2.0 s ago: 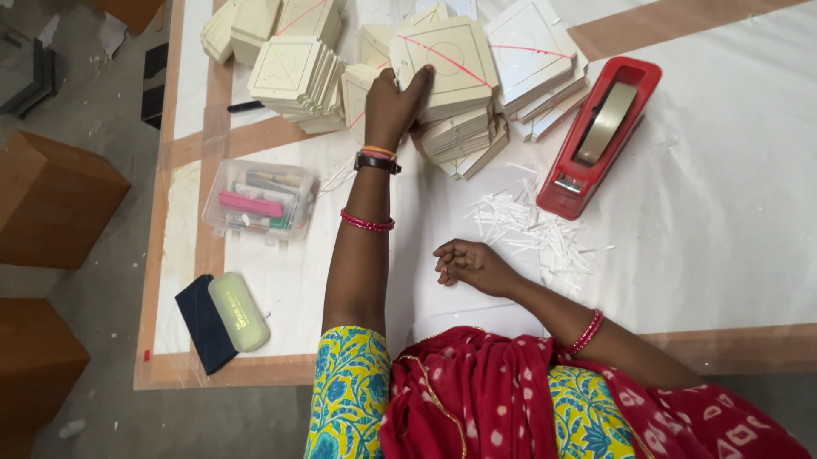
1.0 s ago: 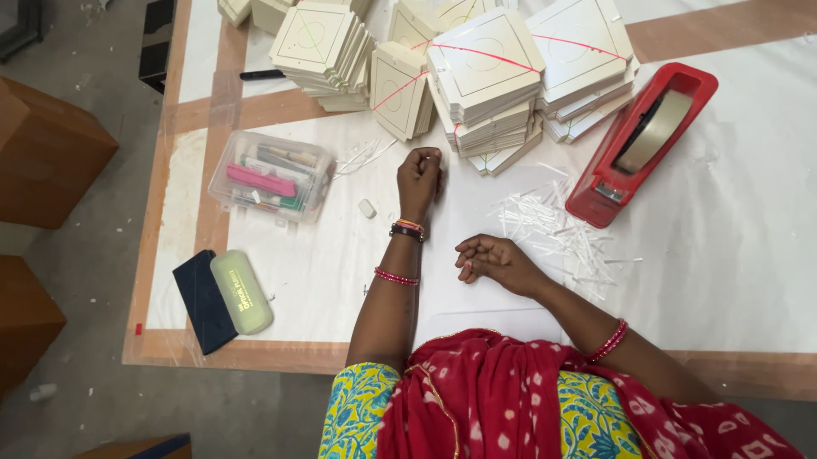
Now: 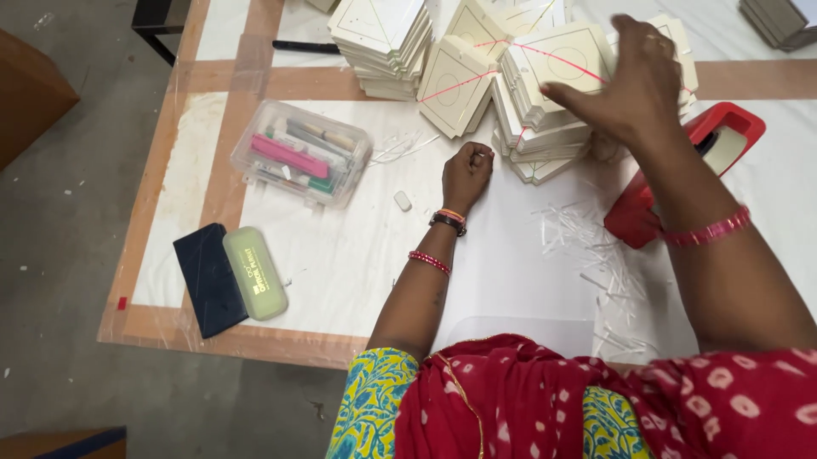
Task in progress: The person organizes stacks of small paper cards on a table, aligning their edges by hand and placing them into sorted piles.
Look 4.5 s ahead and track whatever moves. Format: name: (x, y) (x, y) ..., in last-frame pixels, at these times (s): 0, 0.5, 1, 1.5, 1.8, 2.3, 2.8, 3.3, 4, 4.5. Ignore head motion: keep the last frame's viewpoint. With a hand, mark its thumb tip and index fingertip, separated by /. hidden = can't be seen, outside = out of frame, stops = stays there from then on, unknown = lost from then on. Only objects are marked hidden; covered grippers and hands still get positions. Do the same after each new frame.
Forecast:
card bundle with red rubber band: (558, 73) (566, 61) outside (791, 242) (808, 206) (803, 210) (797, 216) stops
card bundle with red rubber band: (666, 54) (666, 54) (666, 54) (666, 54) (666, 54) (625, 71) (737, 134) outside outside hidden
left hand: (492, 154)/(487, 155) (481, 153)/(484, 152) (480, 149)/(483, 150) (487, 148)/(485, 151) (483, 150)/(484, 151) (482, 151)/(482, 151) (474, 149)/(478, 149) (482, 149)/(481, 150) stops
right hand: (554, 88)/(623, 18) (550, 89)/(620, 7) (788, 275)/outside (728, 272)/outside (756, 227)/outside (634, 130)/(620, 15) (741, 115)/(776, 107) (772, 214)/outside (771, 213)/outside unknown

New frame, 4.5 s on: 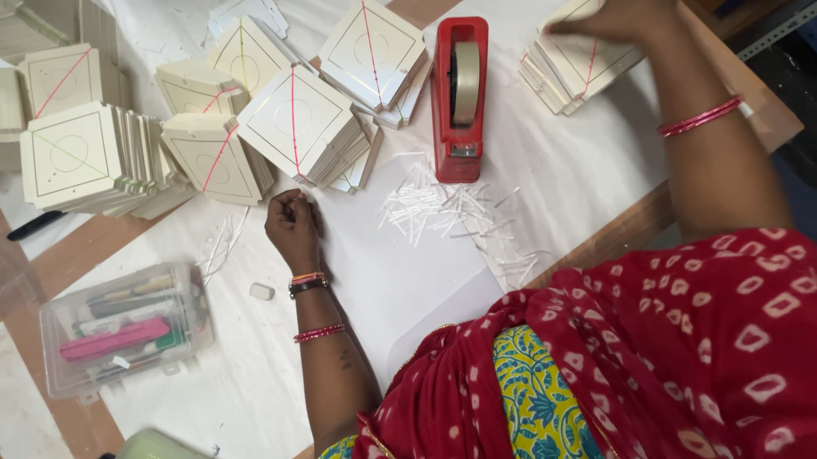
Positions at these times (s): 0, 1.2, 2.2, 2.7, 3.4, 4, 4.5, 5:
card bundle with red rubber band: (371, 54) (371, 54) (371, 54) (371, 54) (371, 54) (368, 36) outside outside
left hand: (300, 194)/(301, 194) (302, 196)/(302, 197) (303, 196)/(303, 198) (304, 197)/(303, 198) (302, 206)/(306, 202) (302, 208)/(305, 204) (304, 210)/(305, 212) (303, 215)/(304, 214)

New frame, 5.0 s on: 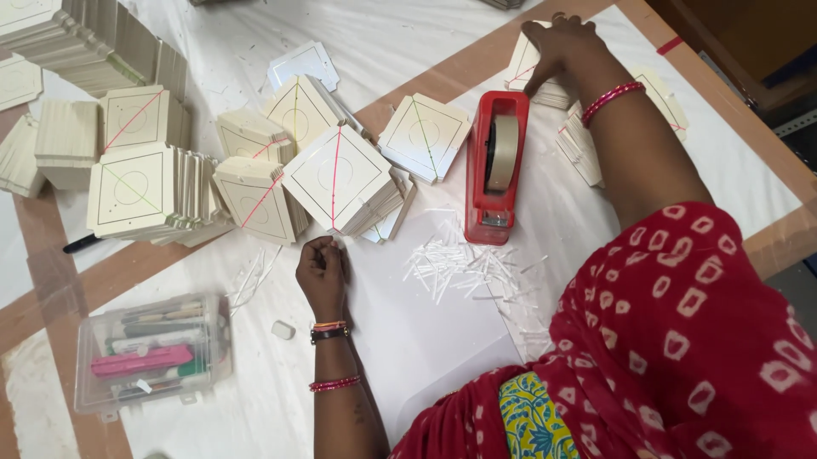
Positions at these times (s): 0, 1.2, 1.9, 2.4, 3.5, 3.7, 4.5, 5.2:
card bundle with red rubber band: (541, 64) (534, 96) stops
card bundle with green rubber band: (424, 136) (424, 136) (408, 115) (402, 101) (571, 39) (582, 48) (588, 46) (581, 40)
right hand: (528, 96)/(531, 21) (444, 91)/(460, 24) (439, 153)/(371, 90) (374, 116)/(402, 40) (549, 58)/(587, 7) (553, 70)/outside (581, 61)/(603, 29) (571, 57)/(600, 18)

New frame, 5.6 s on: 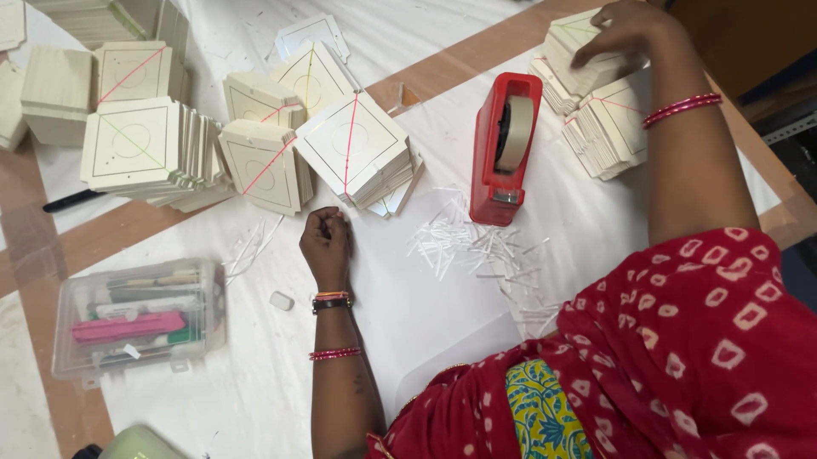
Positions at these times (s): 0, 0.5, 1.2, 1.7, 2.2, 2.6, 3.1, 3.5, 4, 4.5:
card bundle with green rubber band: (590, 51) (601, 47) (588, 54) (596, 54) (564, 34) (579, 38) (595, 42) (590, 52) (590, 52) (585, 57)
right hand: (580, 69)/(600, 21) (601, 61)/(611, 22) (575, 76)/(603, 25) (590, 65)/(647, 20) (570, 56)/(599, 11) (584, 62)/(613, 13) (627, 24)/(636, 23) (616, 47)/(622, 42) (591, 30)/(621, 10) (567, 63)/(587, 21)

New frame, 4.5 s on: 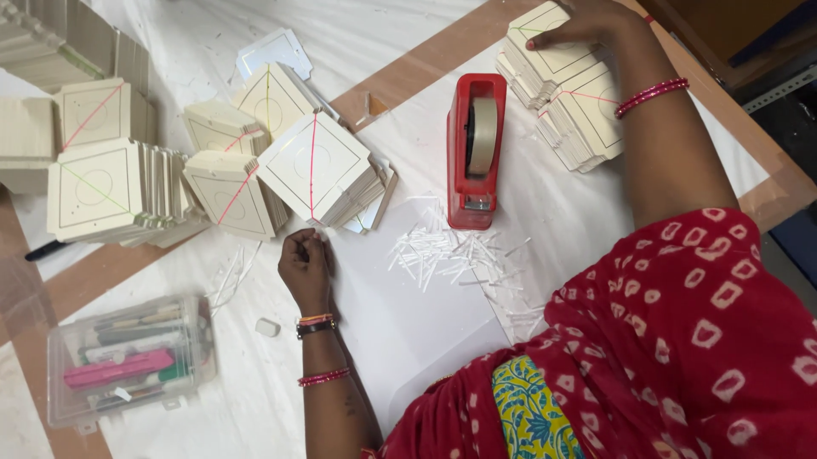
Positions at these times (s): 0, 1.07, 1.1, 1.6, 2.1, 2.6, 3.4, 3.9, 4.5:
card bundle with green rubber band: (551, 42) (550, 64) stops
card bundle with red rubber band: (314, 166) (314, 166) (314, 166) (356, 162) (496, 185) (585, 196) (594, 19) (586, 19) (580, 21)
left hand: (314, 234)/(315, 234) (360, 225)/(278, 161) (370, 222)/(288, 143) (362, 220)/(327, 126) (481, 253)/(461, 142) (507, 261)/(487, 184) (392, 267)/(389, 255) stops
right hand: (533, 51)/(550, 4) (528, 205)/(530, 200) (528, 206)/(530, 201) (531, 224)/(534, 220) (585, 211)/(576, 194) (615, 195)/(607, 150) outside (571, 32)/(610, 8) (560, 43)/(602, 4)

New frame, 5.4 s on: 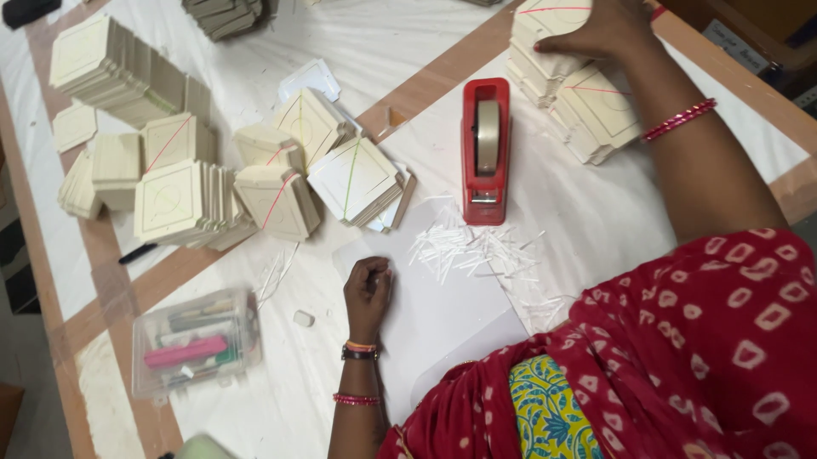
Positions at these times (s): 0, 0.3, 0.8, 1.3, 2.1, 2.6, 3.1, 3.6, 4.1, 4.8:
card bundle with red rubber band: (557, 26) (551, 48) stops
card bundle with green rubber band: (354, 179) (354, 179) (349, 178) (514, 60) (620, 96) (628, 79) (630, 75) (629, 73) (605, 89) (605, 89)
left hand: (388, 271)/(385, 264) (387, 268)/(385, 260) (391, 266)/(387, 257) (384, 267)/(382, 260) (384, 271)/(383, 262) (384, 273)/(383, 266) (385, 271)/(383, 264) (384, 273)/(383, 265) (382, 271)/(381, 265) (411, 213)/(347, 179)
right hand: (544, 50)/outside (426, 139)/(423, 73) (340, 210)/(353, 136) (515, 107)/(530, 29) (657, 154)/(623, 62) (683, 121)/(673, 60) (608, 134)/(673, 56) (609, 139)/(665, 53) (610, 134)/(670, 63) (449, 347)/(436, 336)

